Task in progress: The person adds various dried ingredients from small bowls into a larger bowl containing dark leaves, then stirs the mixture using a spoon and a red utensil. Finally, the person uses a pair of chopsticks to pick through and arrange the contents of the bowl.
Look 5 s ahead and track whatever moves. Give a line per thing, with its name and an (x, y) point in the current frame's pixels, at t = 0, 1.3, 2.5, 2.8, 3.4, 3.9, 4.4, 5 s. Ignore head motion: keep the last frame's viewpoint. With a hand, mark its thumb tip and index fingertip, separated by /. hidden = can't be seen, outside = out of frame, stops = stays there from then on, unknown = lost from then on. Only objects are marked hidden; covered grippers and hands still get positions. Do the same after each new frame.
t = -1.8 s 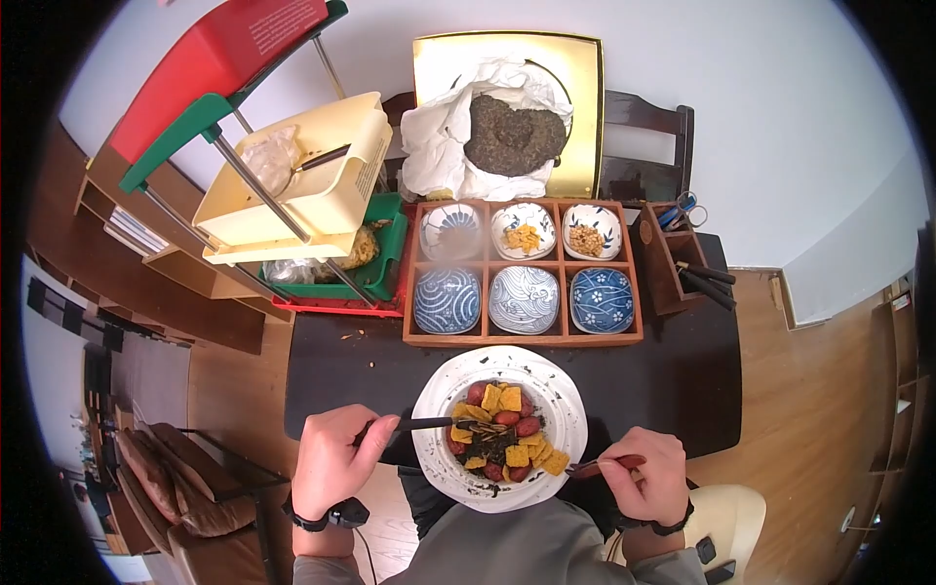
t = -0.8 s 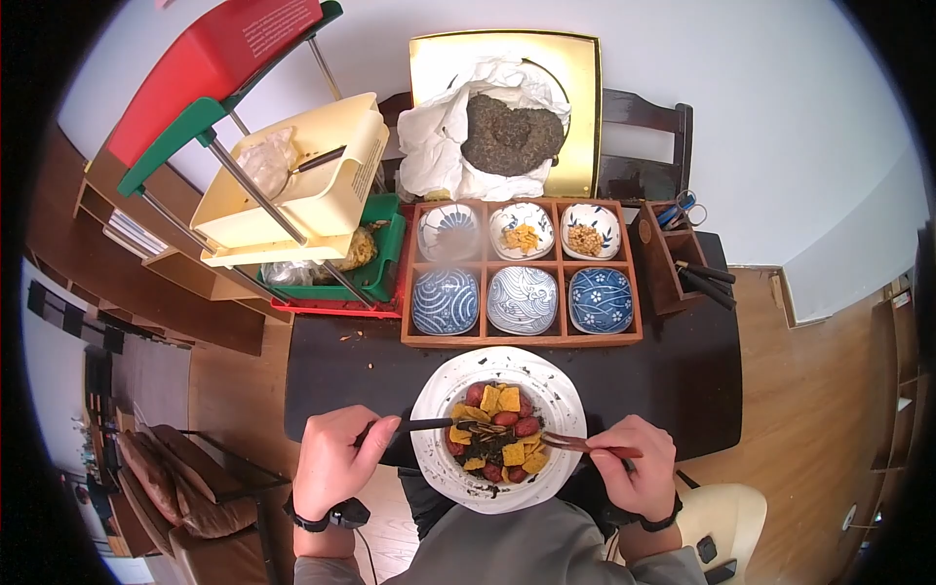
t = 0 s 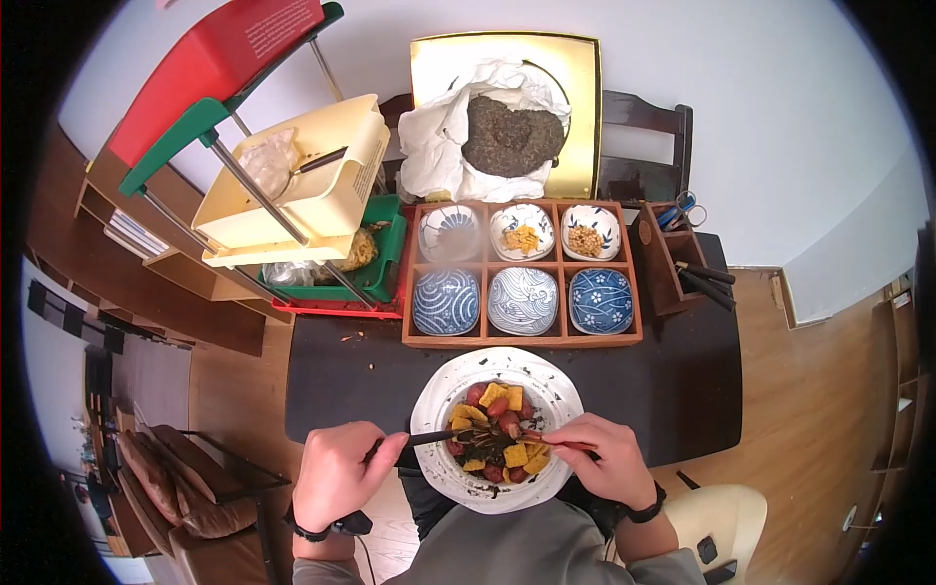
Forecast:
black-handled metal spoon: (427, 437) (417, 441) (415, 422) (405, 436) (413, 446) (418, 447) (432, 435) (390, 375)
red wooden tongs: (556, 442) (573, 447) (562, 429) (555, 434) (560, 443) (552, 422) (557, 425) (588, 418)
left hand: (401, 439)/(381, 451) (384, 443)/(364, 456) (379, 427)/(366, 439) (371, 439)/(354, 455) (382, 447)/(362, 463) (388, 449)/(366, 465) (405, 438)/(385, 453) (340, 366)/(352, 395)
right hand: (558, 449)/(552, 436) (579, 458)/(578, 443) (578, 435)/(576, 423) (562, 440)/(558, 429) (563, 450)/(563, 436) (561, 424)/(562, 416) (574, 424)/(572, 417) (610, 414)/(605, 407)

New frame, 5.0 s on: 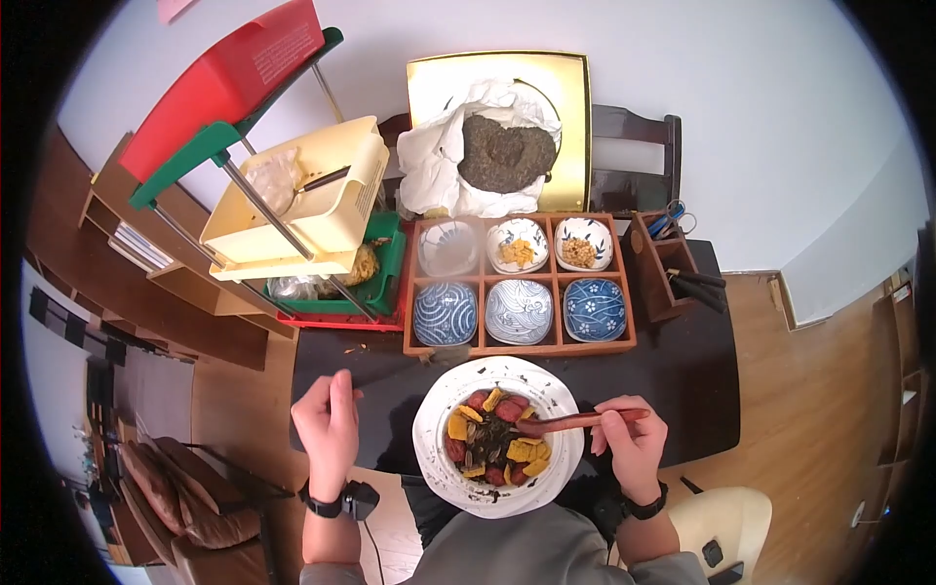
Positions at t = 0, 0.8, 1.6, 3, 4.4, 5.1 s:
black-handled metal spoon: (392, 383) (426, 347) (419, 342) (387, 348) (393, 346) (423, 358)
red wooden tongs: (582, 421) (573, 412) (550, 408) stops
left hand: (344, 374)/(356, 402) (370, 357)/(391, 385) (370, 368)/(397, 390) (364, 402)/(393, 414) (366, 401)/(393, 411) (387, 405)/(387, 392)
right hand: (604, 416)/(599, 410) (599, 421)/(593, 413) (585, 424)/(586, 406) (599, 419)/(594, 413) (607, 415)/(598, 410) (606, 413)/(596, 409)

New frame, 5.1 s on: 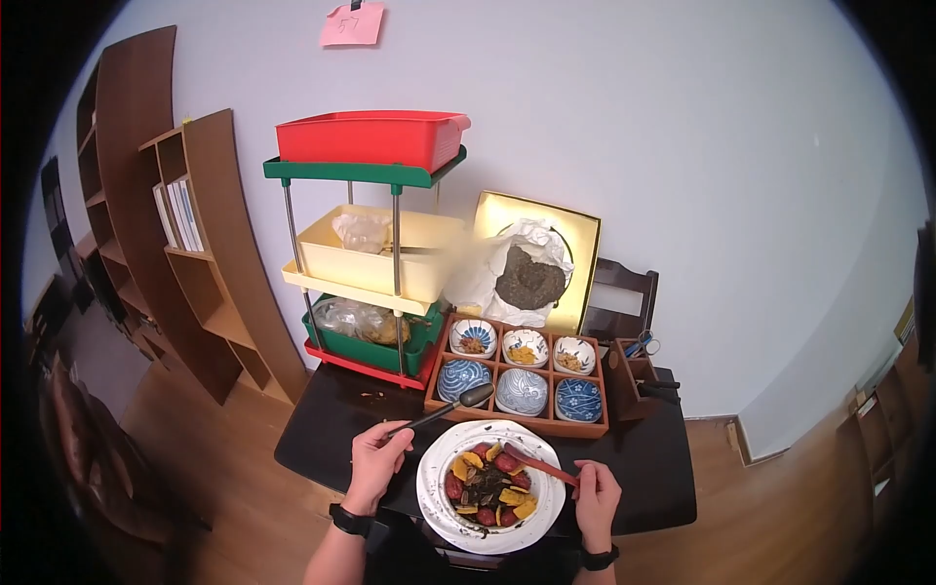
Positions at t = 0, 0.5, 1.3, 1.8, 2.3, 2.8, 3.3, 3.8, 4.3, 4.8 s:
black-handled metal spoon: (436, 414) (440, 411) (449, 395) stops
left hand: (408, 432)/(410, 423) (398, 426)/(405, 430) (412, 417)/(407, 409) (392, 544)/(400, 551) (408, 511)/(429, 514) (417, 531)/(440, 527) outside/(341, 565) outside/(325, 562) (459, 413)/(468, 374) (428, 399)/(416, 395)
right hand: (587, 467)/(577, 467) (585, 468)/(579, 466) (592, 470)/(586, 466) (618, 491)/(617, 482) (550, 553)/(535, 546) (539, 546)/(518, 539) outside/(746, 584) outside (605, 452)/(613, 412) (569, 439)/(571, 415)

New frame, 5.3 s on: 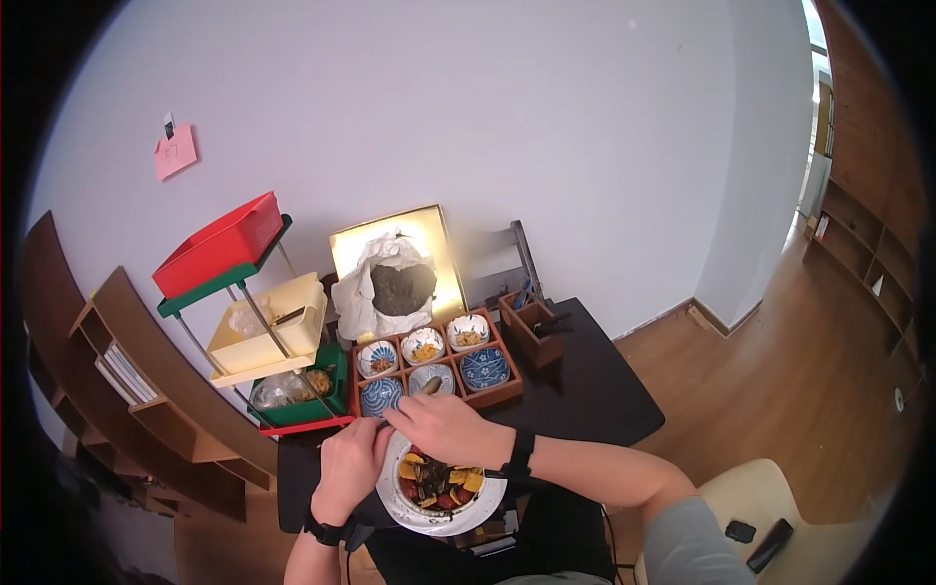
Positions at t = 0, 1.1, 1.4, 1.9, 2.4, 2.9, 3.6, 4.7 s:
black-handled metal spoon: (420, 395) (550, 313) (541, 327) (525, 346) (520, 358) (531, 362) (532, 392) (528, 401)
red wooden tongs: (479, 439) (479, 439) (479, 439) (479, 439) (479, 439) (479, 439) (479, 439) (508, 441)
left hand: (386, 432)/(378, 427) (364, 472)/(360, 466) (369, 479)/(363, 472) (377, 471)/(374, 458) (373, 481)/(369, 469) (362, 492)/(360, 482) (337, 475)/(341, 473) (513, 456)/(509, 438)
right hand: (413, 431)/(406, 419) (550, 301)/(551, 297) (538, 330)/(545, 316) (527, 361)/(525, 336) (525, 368)/(528, 358) (540, 374)/(549, 373) (549, 413)/(545, 403) (544, 417)/(541, 406)

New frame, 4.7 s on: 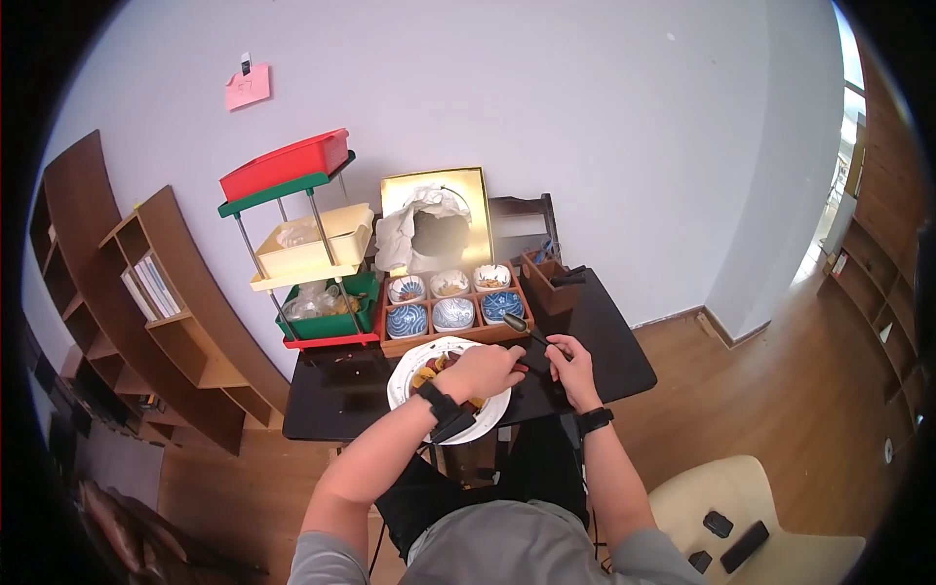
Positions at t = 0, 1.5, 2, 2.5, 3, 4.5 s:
black-handled metal spoon: (537, 336) (483, 362) (487, 365) (486, 368) stops
red wooden tongs: (515, 367) (396, 360) (398, 360) (399, 359) (398, 359) (391, 383)
left hand: (519, 373)/(516, 359) (357, 356)/(367, 353) (359, 357)/(370, 353) (360, 357)/(371, 353) (360, 357)/(371, 354) (374, 378)/(378, 370)
right hand: (550, 349)/(548, 340) (500, 351)/(498, 355) (495, 356)/(493, 362) (496, 356)/(493, 360) (488, 366)/(483, 369) (496, 369)/(489, 370)

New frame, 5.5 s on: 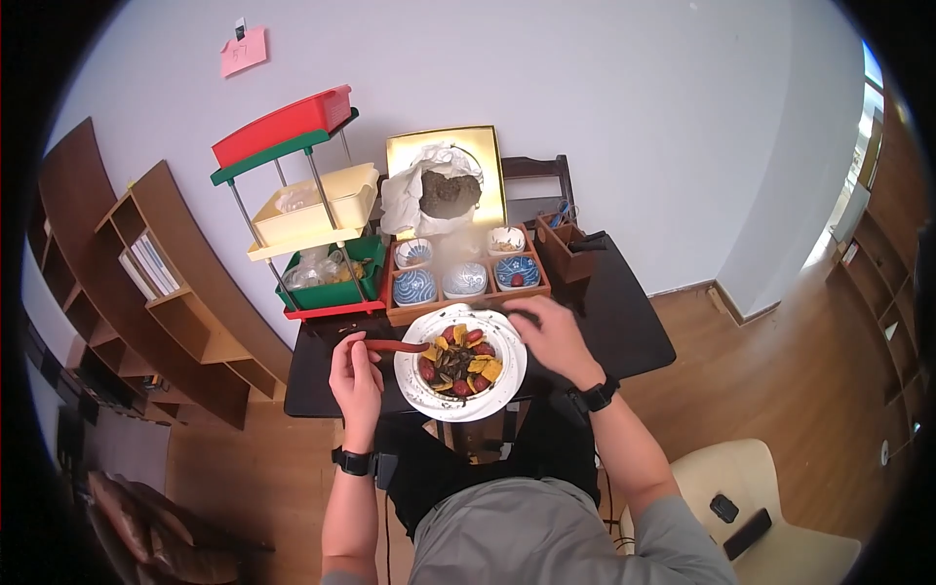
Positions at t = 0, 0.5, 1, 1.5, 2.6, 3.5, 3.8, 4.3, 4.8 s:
black-handled metal spoon: (505, 313) (499, 342) (494, 330) (498, 334) (505, 326) (529, 310) (515, 327) (503, 331) (543, 299)
red wooden tongs: (390, 345) (405, 339) (411, 339) (413, 341) (403, 343) (417, 357) (421, 349) (428, 336) (420, 334)
dried red date: (449, 335) (449, 335) (449, 335) (449, 335) (469, 329) (514, 281) stops
left hand: (360, 345)/(366, 334) (383, 340)/(387, 329) (391, 338)/(395, 330) (392, 340)/(397, 332) (371, 340)/(379, 333) (381, 347)/(391, 341) (399, 344)/(404, 337) (410, 333)/(415, 327) (391, 335)/(397, 325)
right hand: (518, 317)/(514, 301) (512, 348)/(506, 336) (502, 338)/(501, 328) (504, 341)/(501, 329) (526, 319)/(519, 320) (546, 310)/(542, 302) (527, 336)/(524, 324) (517, 335)/(513, 327) (551, 299)/(542, 300)

